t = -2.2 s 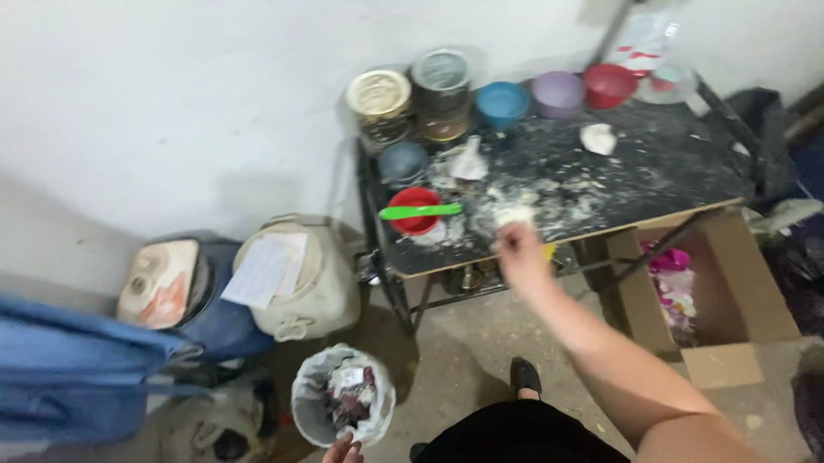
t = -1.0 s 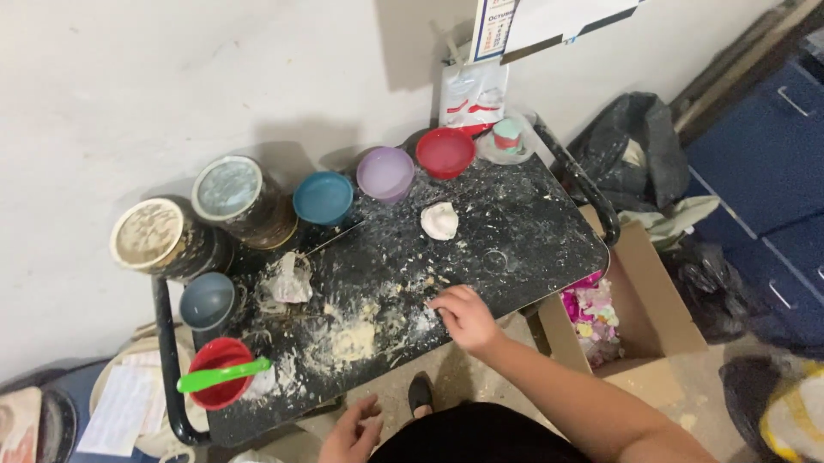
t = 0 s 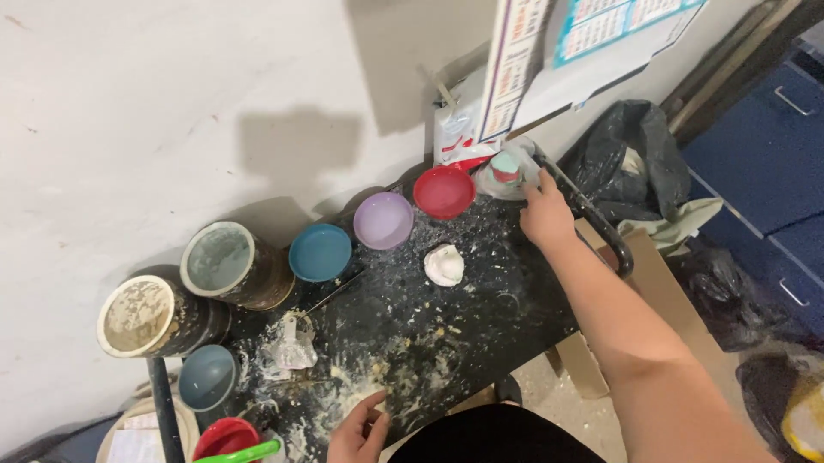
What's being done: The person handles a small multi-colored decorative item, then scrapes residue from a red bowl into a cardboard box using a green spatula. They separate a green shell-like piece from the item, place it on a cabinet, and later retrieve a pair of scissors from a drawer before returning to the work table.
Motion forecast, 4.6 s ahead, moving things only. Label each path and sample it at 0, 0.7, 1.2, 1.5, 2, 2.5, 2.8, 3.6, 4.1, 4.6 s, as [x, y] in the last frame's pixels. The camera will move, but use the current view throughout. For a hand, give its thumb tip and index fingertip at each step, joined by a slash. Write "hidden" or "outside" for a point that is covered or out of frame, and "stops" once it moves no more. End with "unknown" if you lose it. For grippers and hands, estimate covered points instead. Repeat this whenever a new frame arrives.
left hand: [387, 416]/[385, 395] [421, 432]/[414, 412] [406, 445]/[399, 420] [405, 436]/[400, 410] [431, 411]/[432, 387] [443, 386]/[434, 359] [436, 393]/[428, 362] [517, 406]/[519, 378] [722, 452]/[715, 419] [820, 393]/[794, 372]
right hand: [527, 212]/[525, 187] [504, 214]/[503, 196] [515, 259]/[530, 267] [484, 312]/[514, 324] [561, 327]/[569, 351] [573, 366]/[588, 340] [558, 370]/[568, 353] [635, 423]/[641, 399] outside outside

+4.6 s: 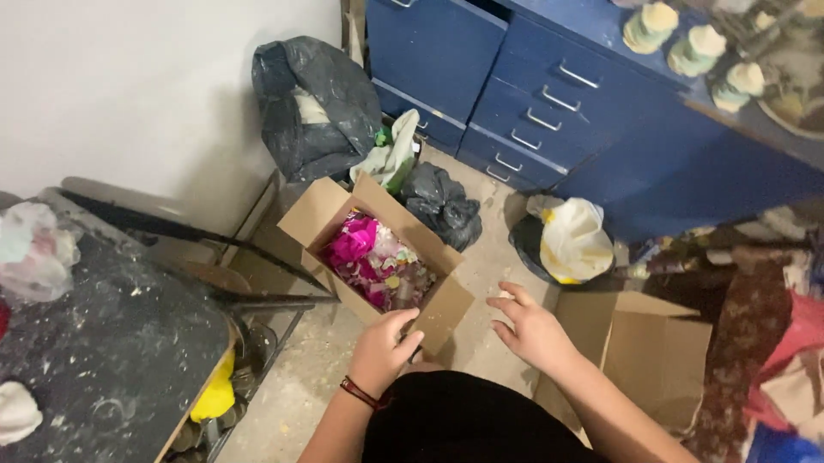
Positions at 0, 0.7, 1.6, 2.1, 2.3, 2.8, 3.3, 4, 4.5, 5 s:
white plastic scissor-like hinged tool: hidden hidden hidden hidden hidden [402, 120] [398, 235] outside outside [111, 309]
left hand: [421, 334]/[417, 311] [406, 233]/[398, 231] [412, 170]/[406, 178] [383, 195]/[385, 205] [389, 198]/[388, 207] [420, 133]/[401, 140] [402, 249]/[370, 234] outside outside outside
right hand: [495, 324]/[489, 303] [430, 156]/[431, 146] [417, 171]/[410, 175] [409, 145]/[411, 149] [410, 153]/[412, 157] [428, 148]/[415, 146] [401, 184]/[387, 199] outside outside [84, 315]/[128, 258]

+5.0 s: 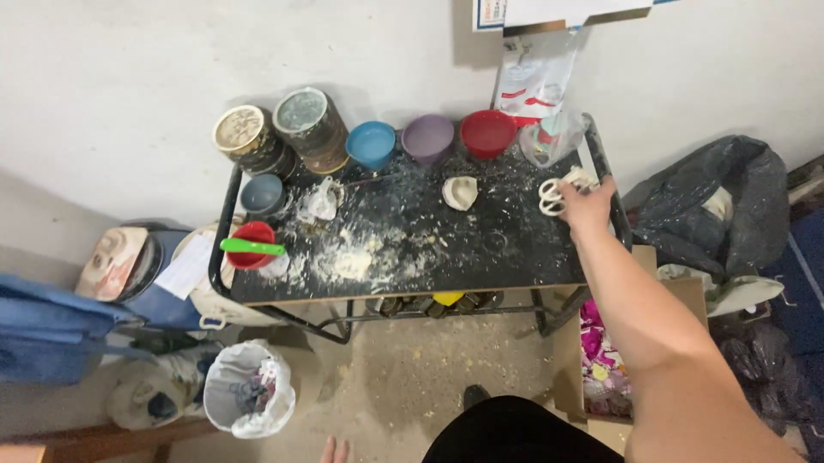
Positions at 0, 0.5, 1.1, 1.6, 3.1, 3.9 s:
white plastic scissor-like hinged tool: [565, 192] [554, 163] [547, 152] stops
bright red mixing bowl: [251, 246] [251, 246] [251, 246] [258, 245] [383, 248] [302, 266]
green spatula: [252, 247] [252, 247] [252, 247] [252, 247] [447, 233] [392, 254]
left hand: [366, 452]/[362, 419] [331, 401]/[336, 374] [290, 287]/[297, 273] [256, 259]/[247, 249] [368, 255]/[369, 238] [284, 279]/[286, 262]
right hand: [562, 182]/[602, 177] [551, 150]/[571, 158] [444, 238]/[444, 198] [394, 273]/[383, 261] [452, 256]/[459, 256] [409, 264]/[400, 246]

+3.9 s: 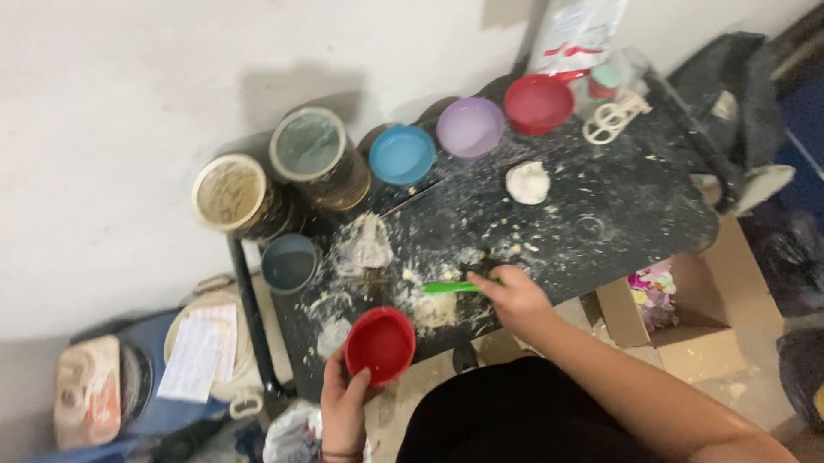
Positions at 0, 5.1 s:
green spatula: [461, 286] [664, 373]
left hand: [367, 370]/[353, 344] outside
right hand: [493, 294]/[473, 276] outside

